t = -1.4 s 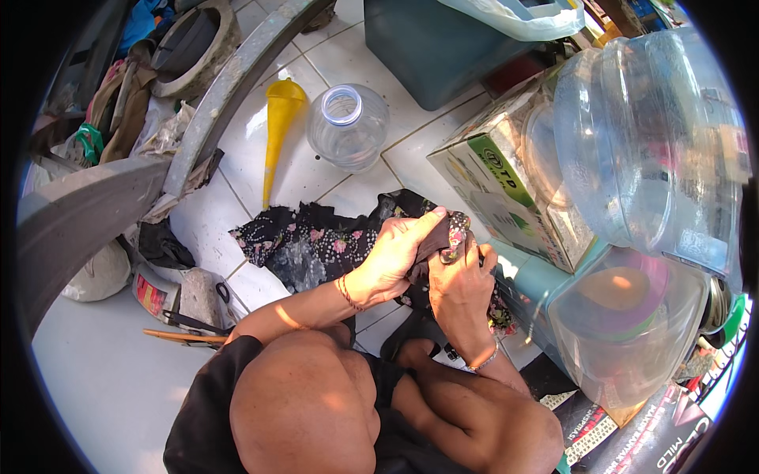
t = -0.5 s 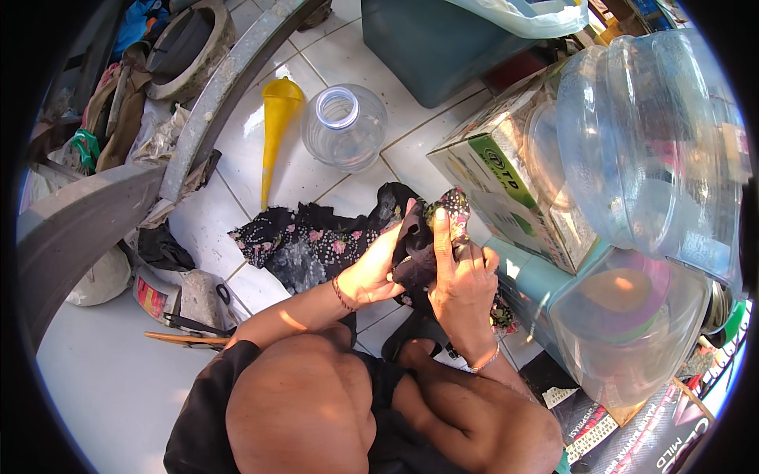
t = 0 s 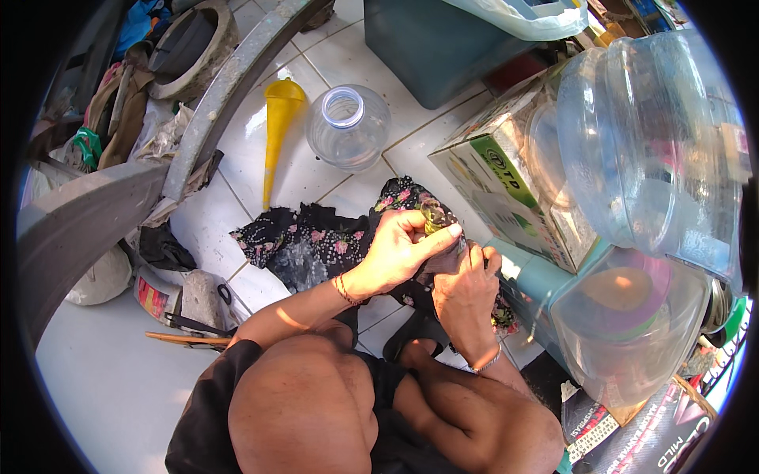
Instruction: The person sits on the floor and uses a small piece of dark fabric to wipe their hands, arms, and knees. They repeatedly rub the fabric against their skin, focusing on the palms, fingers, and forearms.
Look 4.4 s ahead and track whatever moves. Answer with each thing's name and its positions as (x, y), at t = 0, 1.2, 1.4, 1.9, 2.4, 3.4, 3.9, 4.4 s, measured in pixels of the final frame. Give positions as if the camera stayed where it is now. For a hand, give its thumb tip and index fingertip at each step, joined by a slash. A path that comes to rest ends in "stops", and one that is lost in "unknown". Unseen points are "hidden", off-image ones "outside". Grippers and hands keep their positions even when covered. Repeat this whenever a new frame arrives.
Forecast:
black floral cloth: (359, 235) (361, 235) (366, 240) (373, 240) (370, 232) (366, 226) (377, 242) (399, 251)
left hand: (450, 227)/(449, 244) (432, 219)/(451, 229) (459, 237)/(466, 243) (429, 244)/(440, 270) (438, 236)/(442, 273) (432, 242)/(430, 258) (451, 274)/(441, 273) (417, 214)/(417, 212)
right hand: (442, 273)/(446, 245) (450, 265)/(439, 218) (437, 274)/(444, 260) (437, 271)/(435, 234) (443, 273)/(433, 230) (463, 264)/(475, 226) (450, 262)/(455, 264) (445, 246)/(456, 234)

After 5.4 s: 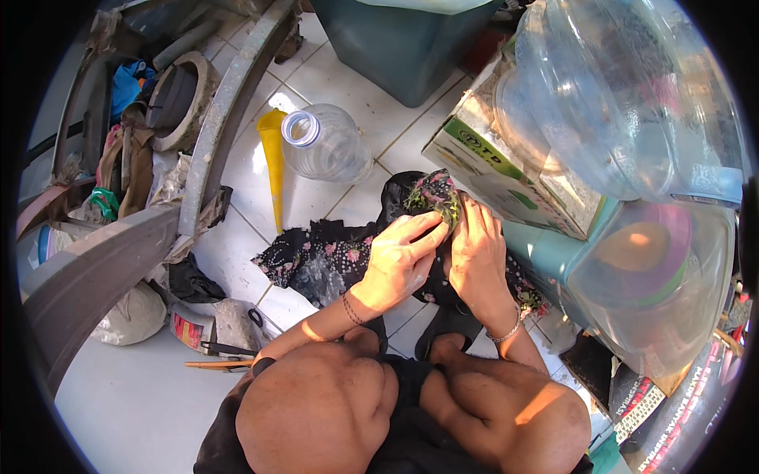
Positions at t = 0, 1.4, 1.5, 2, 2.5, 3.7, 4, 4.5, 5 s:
black floral cloth: (362, 249) (355, 249) (361, 248) (382, 248) (364, 251) (371, 250) (377, 254) (381, 254) (381, 248)
left hand: (430, 247)/(446, 225) (425, 236)/(427, 231) (446, 239)/(445, 221) (459, 256)/(473, 223) (448, 233)/(449, 212) (458, 250)/(465, 233) (466, 300)/(477, 283) (468, 265)/(480, 248) (455, 279)/(464, 268)
right hand: (449, 240)/(454, 199) (431, 257)/(436, 220) (443, 254)/(444, 217) (448, 248)/(458, 232) (448, 249)/(461, 220) (448, 232)/(470, 201) (453, 229)/(476, 204) (445, 256)/(470, 204) (438, 257)/(459, 203)

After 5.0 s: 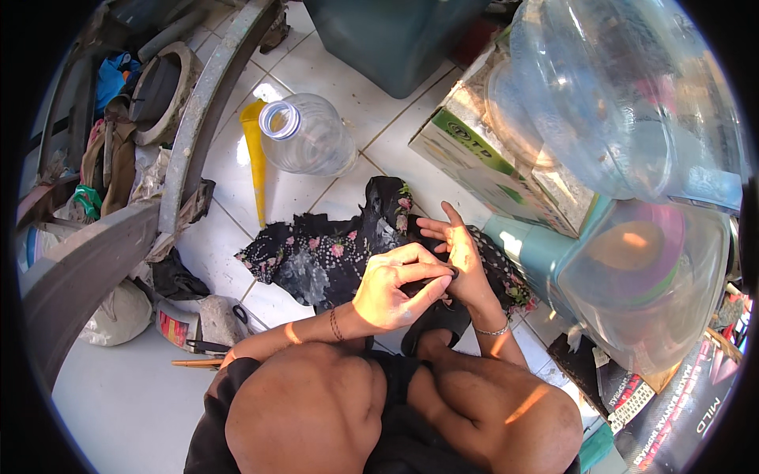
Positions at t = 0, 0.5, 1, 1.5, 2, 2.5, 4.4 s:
black floral cloth: (365, 243) (365, 243) (369, 244) (372, 245) (369, 243) (373, 254) (331, 285)
clear plastic bottle: (306, 134) (306, 134) (306, 134) (306, 134) (306, 134) (306, 134) (374, 183)
left hand: (441, 275)/(451, 264) (447, 290)/(457, 282) (444, 288)/(453, 276) (439, 289)/(448, 278) (434, 297)/(449, 287) (362, 246)/(359, 226) (290, 159)/(289, 104)
right hand: (423, 252)/(446, 196) (413, 261)/(452, 191) (410, 260)/(461, 190) (417, 257)/(470, 190) (409, 284)/(440, 201) (407, 286)/(421, 194) (356, 225)/(391, 121)

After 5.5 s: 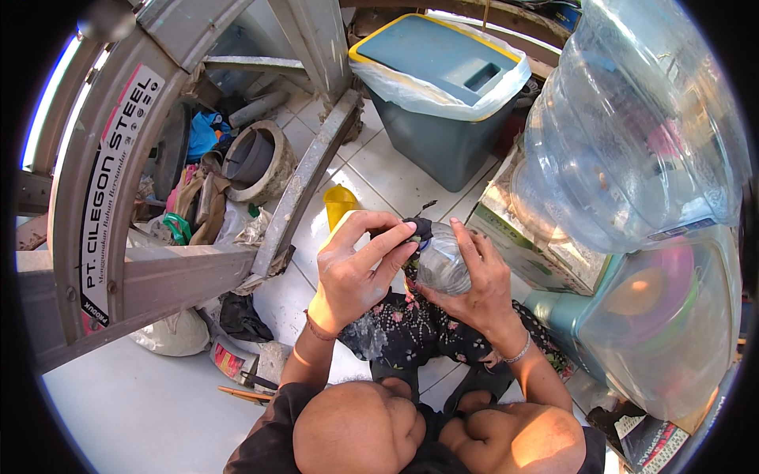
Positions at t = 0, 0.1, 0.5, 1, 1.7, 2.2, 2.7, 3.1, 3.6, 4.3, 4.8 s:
black floral cloth: (413, 318) (414, 317) (410, 319) (391, 324) (396, 326) (413, 326) (412, 322) (413, 318) (456, 341) (419, 310) (403, 313)
clear plastic bottle: (442, 258) (445, 260) (446, 277) (437, 277) (435, 255) (445, 236) (412, 224) (407, 217) stops
left hand: (411, 248)/(410, 224) (411, 247)/(407, 228) (403, 259)/(405, 241) (387, 246)/(386, 218) (377, 230)/(373, 200) (419, 240)/(438, 205) (387, 220)/(401, 189) (365, 255)/(365, 231) (479, 308)/(488, 285) (482, 328)/(499, 314) (479, 297)/(486, 283)
right hand: (424, 287)/(453, 218) (427, 289)/(454, 221) (436, 306)/(453, 240) (441, 316)/(440, 232) (446, 295)/(435, 205) (413, 249)/(447, 196) (399, 249)/(421, 186) (396, 251)/(423, 177) (454, 289)/(490, 224) (471, 298)/(482, 247) (464, 302)/(479, 251)

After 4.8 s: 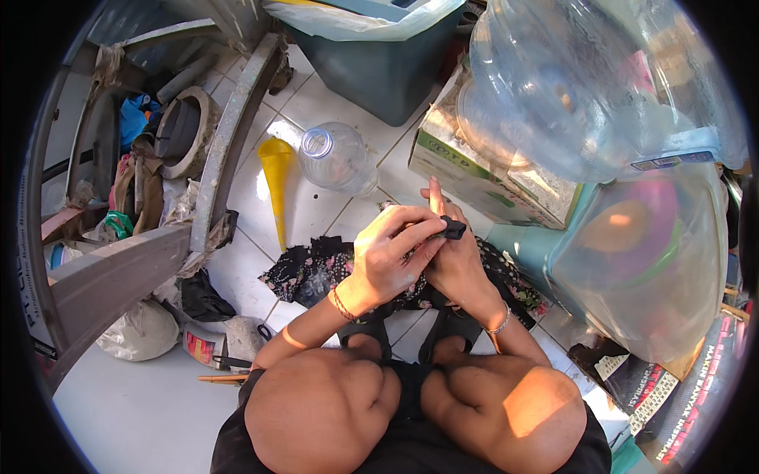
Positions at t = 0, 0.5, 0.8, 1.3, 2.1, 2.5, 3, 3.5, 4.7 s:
black floral cloth: (350, 267) (363, 260) (405, 279) (404, 280) (356, 261) stops
left hand: (433, 238)/(440, 221) (441, 265)/(450, 251) (425, 220)/(426, 203) (420, 261)/(426, 245) (434, 281)/(444, 268) (428, 302)/(444, 299) (429, 281)/(434, 271) (444, 277)/(452, 261) (441, 250)/(446, 234)
right hand: (419, 244)/(428, 187) (427, 237)/(425, 187) (429, 239)/(427, 191) (419, 279)/(465, 171) (461, 338)/(420, 197) (477, 342)/(398, 216) (427, 336)/(417, 200) (411, 262)/(457, 183) (418, 324)/(412, 216)

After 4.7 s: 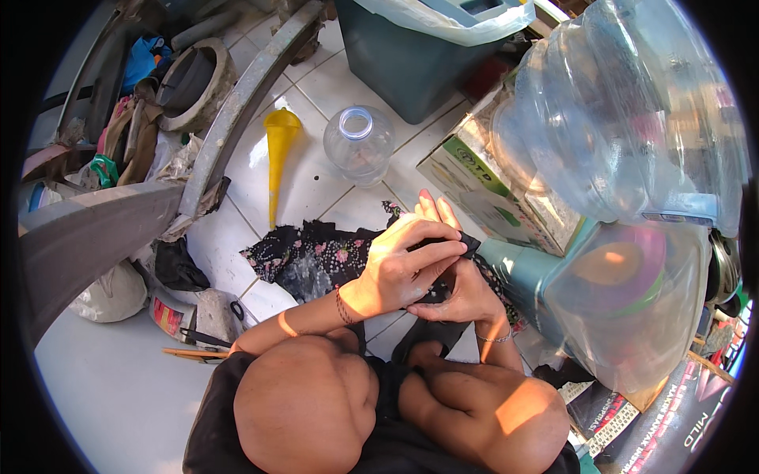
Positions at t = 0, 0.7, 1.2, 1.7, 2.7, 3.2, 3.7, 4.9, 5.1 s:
black floral cloth: (358, 255) (364, 257) (361, 255) (360, 253) (372, 262) (367, 259) stops
left hand: (445, 256)/(455, 242) (459, 275)/(468, 262) (450, 240)/(452, 227) (453, 222)/(453, 207) (466, 277)/(473, 264) (459, 252)/(464, 238) (458, 261)/(460, 247) (431, 250)/(428, 238) (440, 232)/(438, 220)
right hand: (410, 326)/(419, 217) (518, 225)/(447, 185) (521, 230)/(445, 189) (517, 230)/(444, 195) (472, 208)/(439, 193) (460, 217)/(439, 199) (465, 211)/(447, 189) (439, 225)/(448, 225) (439, 234)/(450, 246)

